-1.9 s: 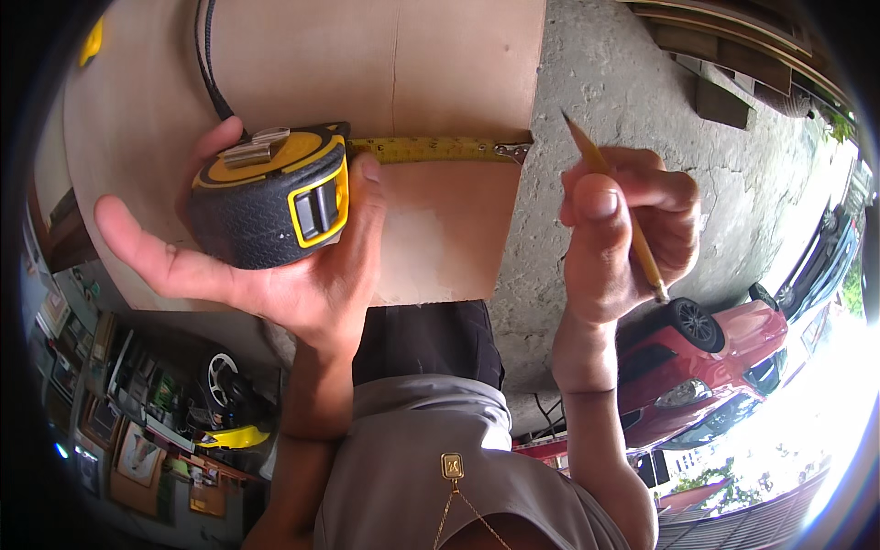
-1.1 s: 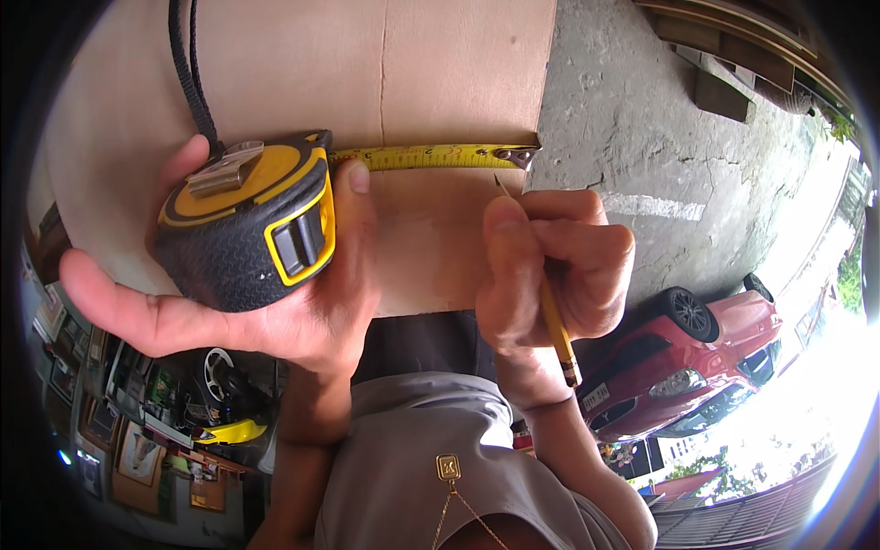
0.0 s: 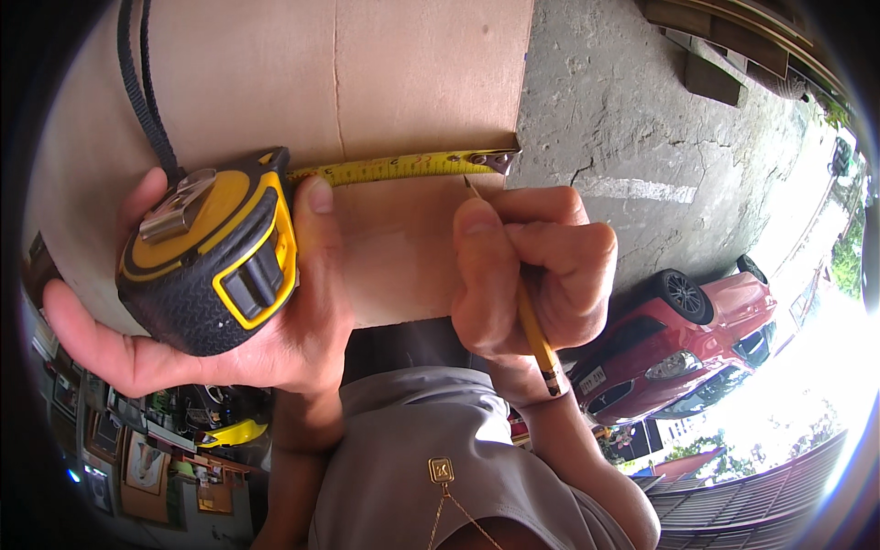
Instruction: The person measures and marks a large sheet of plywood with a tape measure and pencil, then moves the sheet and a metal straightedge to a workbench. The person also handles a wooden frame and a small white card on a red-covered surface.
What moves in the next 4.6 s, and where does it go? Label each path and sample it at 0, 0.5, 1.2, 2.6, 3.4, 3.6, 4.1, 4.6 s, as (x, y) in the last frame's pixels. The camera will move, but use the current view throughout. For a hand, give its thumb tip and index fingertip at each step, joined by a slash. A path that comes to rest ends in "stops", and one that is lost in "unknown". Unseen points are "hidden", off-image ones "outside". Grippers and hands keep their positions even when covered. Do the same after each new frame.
yellow and black tape measure: (210, 256) (208, 262) (206, 261) (205, 260) (207, 283) (202, 315) (204, 254) (203, 256)
yellow pencil: (517, 291) (515, 295) (513, 296) (515, 296) (515, 317) (512, 339) (510, 291) (511, 293)
left hand: (283, 172)/(65, 304) (279, 183)/(66, 296) (272, 185)/(61, 287) (271, 183)/(65, 273) (285, 204)/(78, 284) (283, 229)/(80, 321) (293, 183)/(92, 239) (288, 185)/(92, 238)
right hand: (476, 202)/(508, 242) (479, 206)/(514, 246) (476, 208)/(509, 246) (475, 206)/(509, 244) (472, 220)/(500, 265) (473, 245)/(502, 293) (471, 202)/(499, 244) (470, 204)/(502, 244)

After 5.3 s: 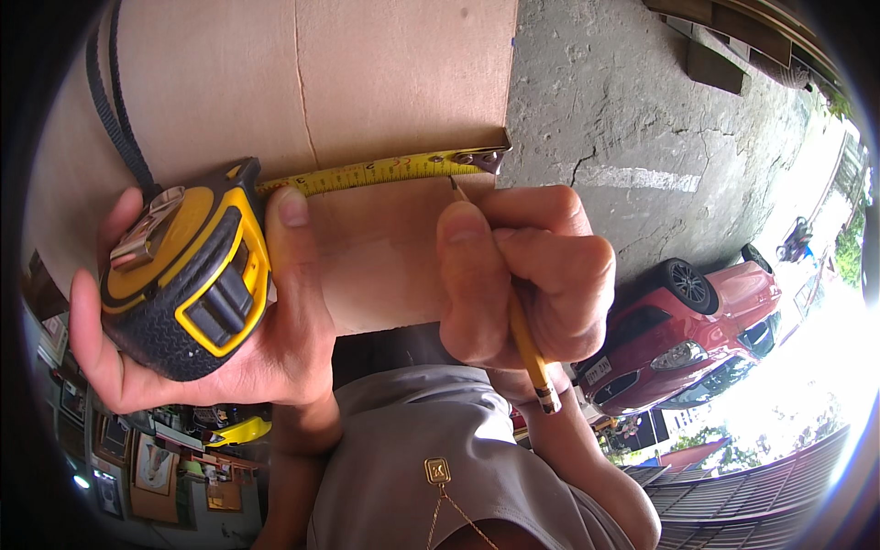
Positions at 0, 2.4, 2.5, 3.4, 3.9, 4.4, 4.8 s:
yellow and black tape measure: (186, 274) (206, 309) (209, 290) hidden hidden hidden hidden
yellow pencil: (510, 298) (585, 231) (589, 214) hidden hidden hidden hidden
left hand: (273, 194)/(79, 264) (287, 233)/(99, 312) (298, 217)/(96, 292) unknown
right hand: (462, 202)/(499, 250) (468, 184)/(529, 180) (480, 167)/(540, 167) unknown

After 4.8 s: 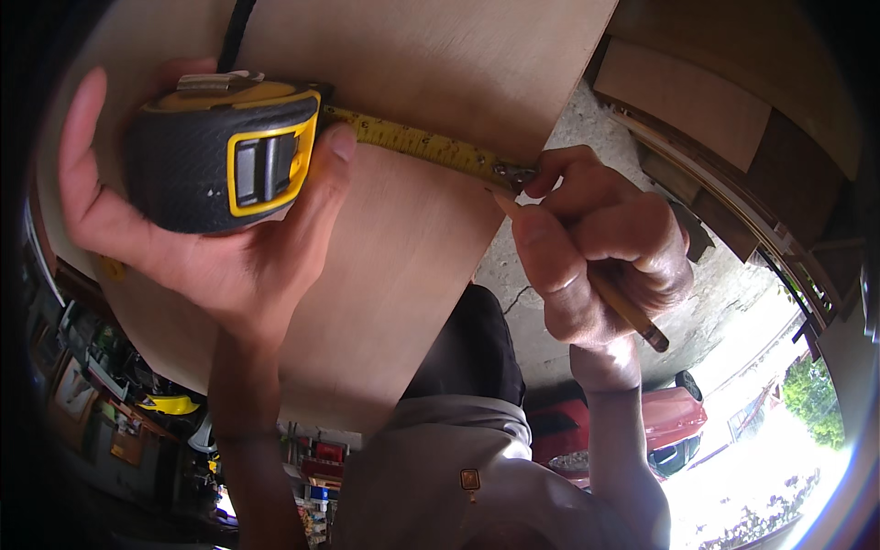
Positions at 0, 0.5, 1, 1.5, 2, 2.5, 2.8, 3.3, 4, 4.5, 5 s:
left hand: (346, 135)/(110, 76) (332, 135)/(106, 88) (330, 142)/(114, 85) (324, 145)/(119, 86) (321, 148)/(119, 98) (335, 151)/(134, 89) (316, 143)/(141, 80) unknown
right hand: (521, 207)/(575, 258) (518, 212)/(561, 255) (517, 212)/(562, 258) (519, 212)/(560, 258) (520, 211)/(558, 261) (518, 209)/(561, 262) (518, 209)/(560, 264) (523, 209)/(557, 263) (521, 208)/(552, 271) stops

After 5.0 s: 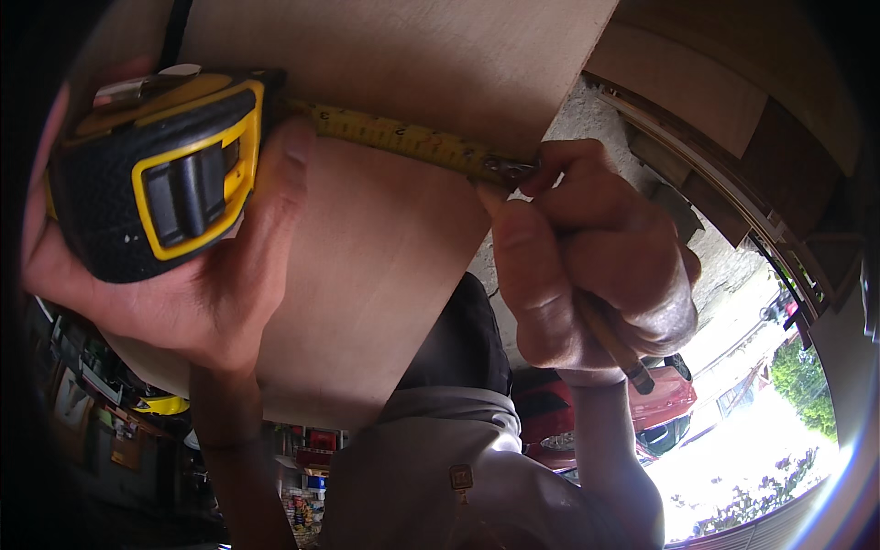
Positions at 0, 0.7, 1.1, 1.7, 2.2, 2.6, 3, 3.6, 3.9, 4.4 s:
yellow and black tape measure: (155, 173) (158, 171) (159, 170) (157, 174) (156, 174) (156, 174) (158, 172) (165, 168) (182, 166) (339, 112)
yellow pencil: (568, 287) (575, 282) (575, 282) (575, 283) (576, 280) (574, 283) (578, 281) (623, 254) (640, 243) (662, 182)
left hand: (269, 134)/(94, 89) (292, 137)/(86, 89) (298, 144)/(80, 90) (261, 138)/(104, 86) (260, 139)/(102, 88) (258, 138)/(102, 91) (255, 140)/(99, 94) (299, 133)/(85, 81) (304, 132)/(79, 99) unknown
right hand: (508, 210)/(543, 276) (514, 205)/(550, 271) (516, 205)/(549, 269) (513, 207)/(551, 267) (512, 204)/(553, 268) (511, 208)/(551, 266) (518, 207)/(556, 267) (666, 242)/(639, 250) (560, 179)/(616, 172) (591, 142)/(636, 146)

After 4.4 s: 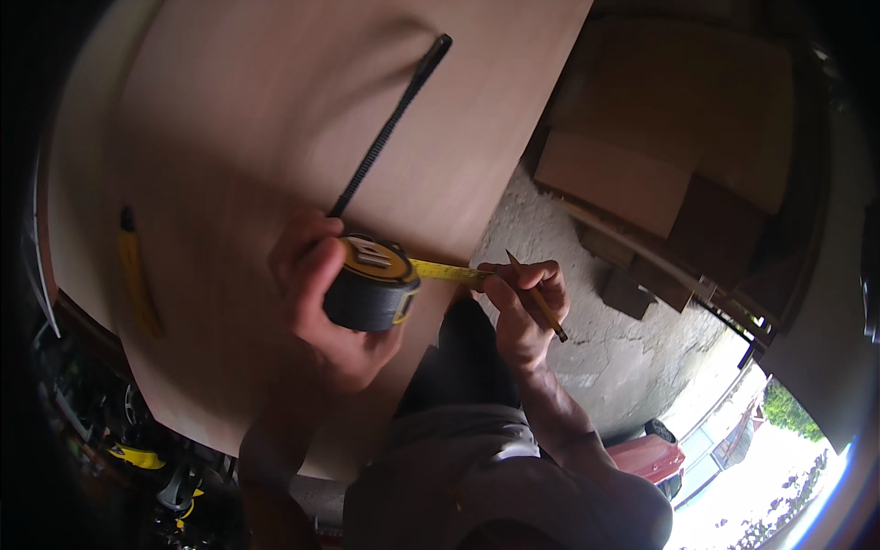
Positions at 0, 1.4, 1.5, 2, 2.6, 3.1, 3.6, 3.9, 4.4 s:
yellow and black tape measure: (369, 280) outside outside outside outside stops
yellow pencil: (538, 296) (630, 39) (632, 39) (645, 39) (637, 22) (634, 28) (632, 23) stops
left hand: (401, 263)/(323, 231) outside outside outside outside outside outside stops
right hand: (492, 279)/(522, 276) (586, 16)/(606, 20) (587, 14)/(608, 19) (600, 10)/(620, 16) (599, 6)/(621, 8) (596, 11)/(615, 16) (593, 10)/(618, 13) (590, 13)/(613, 14) (591, 11)/(618, 8)

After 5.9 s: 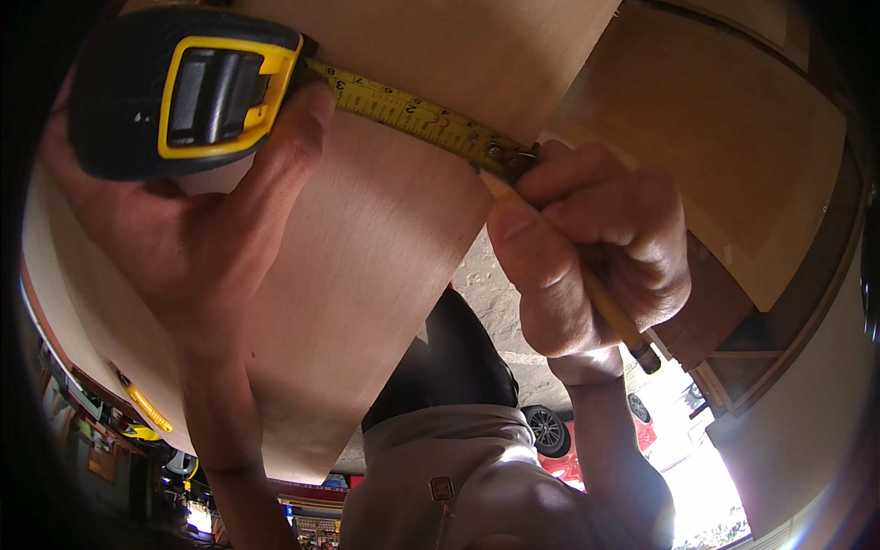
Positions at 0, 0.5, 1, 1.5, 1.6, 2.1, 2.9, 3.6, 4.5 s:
yellow and black tape measure: (187, 94) (185, 95) (185, 96) (185, 98) (186, 99) (185, 102) (183, 100) (193, 74) (179, 443)
yellow pencil: (569, 267) (571, 263) (568, 263) (569, 263) (569, 263) (569, 260) (570, 258) (679, 306) (492, 425)
left hand: (297, 97)/(138, 16) (288, 103)/(150, 17) (281, 106)/(147, 20) (301, 124)/(153, 30) (300, 123)/(152, 30) (296, 122)/(159, 25) (272, 109)/(157, 26) (302, 94)/(147, 9) (215, 450)/(161, 427)
right hand: (504, 210)/(554, 226) (505, 211)/(558, 226) (503, 211)/(559, 228) (505, 213)/(558, 226) (506, 214)/(559, 225) (509, 209)/(562, 224) (507, 212)/(557, 231) (712, 290)/(662, 251) (485, 412)/(486, 409)

